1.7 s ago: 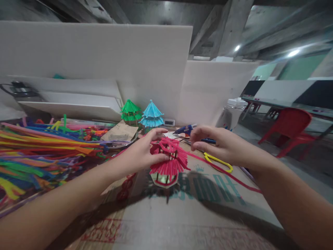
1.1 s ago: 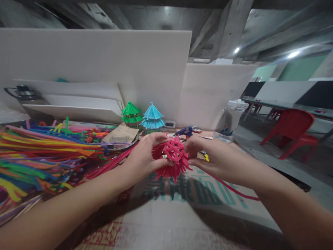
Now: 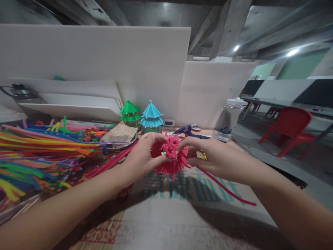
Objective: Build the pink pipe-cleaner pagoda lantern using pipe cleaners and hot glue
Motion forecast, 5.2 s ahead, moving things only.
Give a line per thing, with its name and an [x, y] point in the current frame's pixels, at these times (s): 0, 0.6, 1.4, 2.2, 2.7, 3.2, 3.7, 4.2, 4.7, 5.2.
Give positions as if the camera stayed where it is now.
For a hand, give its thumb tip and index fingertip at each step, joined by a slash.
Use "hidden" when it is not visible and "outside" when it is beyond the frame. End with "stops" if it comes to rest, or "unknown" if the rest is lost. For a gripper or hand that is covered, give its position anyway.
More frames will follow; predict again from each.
pink pipe-cleaner pagoda lantern: [171, 156] [171, 156] [172, 155] [170, 155] [169, 159] [169, 161] [177, 173] [179, 177] [178, 171] [179, 164]
left hand: [171, 156]/[167, 140] [171, 158]/[168, 143] [171, 156]/[167, 142] [171, 155]/[166, 141] [169, 151]/[166, 137] [172, 155]/[166, 143] [175, 162]/[175, 139] [177, 170]/[177, 144] [169, 161]/[173, 146] [166, 152]/[173, 137]
right hand: [190, 159]/[179, 153] [182, 153]/[174, 156] [190, 146]/[193, 149] [181, 156]/[188, 166] [185, 143]/[192, 152] [187, 147]/[185, 145] [183, 147]/[176, 149] [184, 152]/[178, 159] [192, 145]/[182, 140] [192, 144]/[185, 140]

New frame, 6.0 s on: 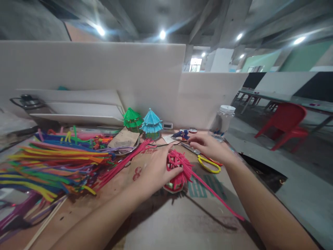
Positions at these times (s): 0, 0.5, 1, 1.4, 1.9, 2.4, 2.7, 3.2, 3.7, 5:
pink pipe-cleaner pagoda lantern: [177, 171] [175, 172] [176, 169] [169, 161] [166, 153] [166, 154] [167, 154] [168, 155] [167, 155] [166, 163]
blue hot glue gun: [182, 134] [182, 134] [185, 130] [200, 136] [196, 146] [194, 147] [193, 147] [192, 147] [190, 146] [181, 129]
left hand: [181, 167]/[175, 145] [177, 173]/[176, 157] [173, 171]/[177, 157] [167, 167]/[171, 153] [164, 163]/[169, 149] [165, 165]/[171, 150] [167, 164]/[171, 150] [167, 164]/[172, 151] [168, 164]/[171, 151] [165, 160]/[169, 152]
right hand: [189, 143]/[187, 143] [186, 138]/[186, 134] [183, 132]/[184, 131] [196, 145]/[193, 144] [198, 154]/[196, 157] [197, 158]/[198, 157] [197, 160]/[198, 156] [198, 159]/[198, 157] [197, 160]/[198, 156] [180, 131]/[181, 131]

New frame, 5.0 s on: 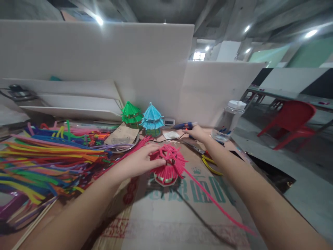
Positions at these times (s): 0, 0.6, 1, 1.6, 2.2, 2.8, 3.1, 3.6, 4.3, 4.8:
pink pipe-cleaner pagoda lantern: [168, 165] [174, 166] stops
blue hot glue gun: [186, 126] [179, 130] [180, 131] stops
left hand: [167, 161]/[171, 152] [176, 163]/[171, 154] [176, 165]/[173, 158] [174, 166]/[170, 158] [179, 167]/[172, 161] [180, 168]/[173, 162] [179, 168]/[174, 161] [179, 167]/[175, 160] [170, 161]/[171, 151] [168, 156]/[172, 149]
right hand: [183, 129]/[184, 128] [180, 134]/[181, 132] [181, 135]/[181, 133] [195, 132]/[195, 130] [179, 152]/[172, 153] [179, 152]/[174, 156] [178, 153]/[174, 157] [187, 141]/[182, 140] [192, 151]/[186, 152] [193, 152]/[187, 155]

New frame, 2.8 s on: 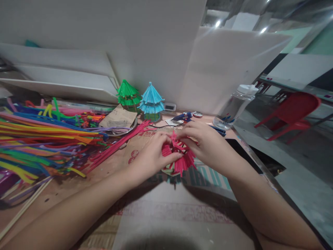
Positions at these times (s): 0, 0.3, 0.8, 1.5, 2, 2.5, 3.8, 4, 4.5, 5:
left hand: [181, 154]/[174, 147] [180, 154]/[175, 147] [180, 153]/[176, 146] [171, 147]/[172, 136] [169, 141]/[174, 133] [169, 141]/[172, 138] [172, 137]/[171, 144] [172, 137]/[171, 144] [174, 137]/[172, 143] [161, 127]/[162, 136]
right hand: [181, 137]/[176, 141] [181, 138]/[175, 142] [193, 125]/[186, 124] [196, 137]/[189, 138] [196, 138]/[190, 141] [195, 139]/[189, 142] [199, 139]/[192, 141] [199, 140]/[193, 143] [196, 140]/[190, 144] [207, 130]/[195, 130]

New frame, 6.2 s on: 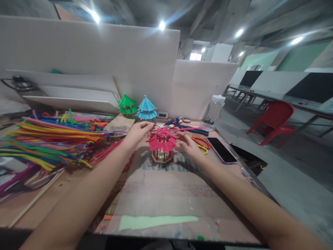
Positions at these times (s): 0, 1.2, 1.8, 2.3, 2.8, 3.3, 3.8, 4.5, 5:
left hand: [157, 122]/[156, 126] [155, 136]/[158, 136] [158, 135]/[160, 139] [160, 137]/[159, 141] [160, 137]/[159, 141] [165, 134]/[163, 138] [162, 132]/[162, 137] [155, 132]/[156, 130] [155, 133]/[158, 128]
right hand: [178, 140]/[176, 134] [170, 144]/[166, 132] [169, 145]/[166, 133] [170, 147]/[165, 133] [175, 136]/[178, 138] stops

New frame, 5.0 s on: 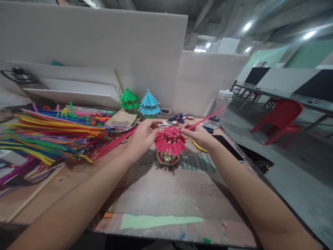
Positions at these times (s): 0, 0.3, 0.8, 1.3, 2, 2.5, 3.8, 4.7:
left hand: [159, 128]/[162, 124] [162, 132]/[163, 129] [163, 133]/[164, 132] [162, 134]/[162, 125] [162, 135]/[164, 132] [163, 135]/[165, 133] [164, 136]/[162, 125] [157, 141]/[159, 137]
right hand: [179, 130]/[182, 132] [179, 130]/[183, 132] [179, 130]/[183, 133] [179, 130]/[183, 132] [178, 130]/[182, 132] [179, 130]/[182, 132] [179, 135]/[179, 130] [195, 139]/[195, 137]

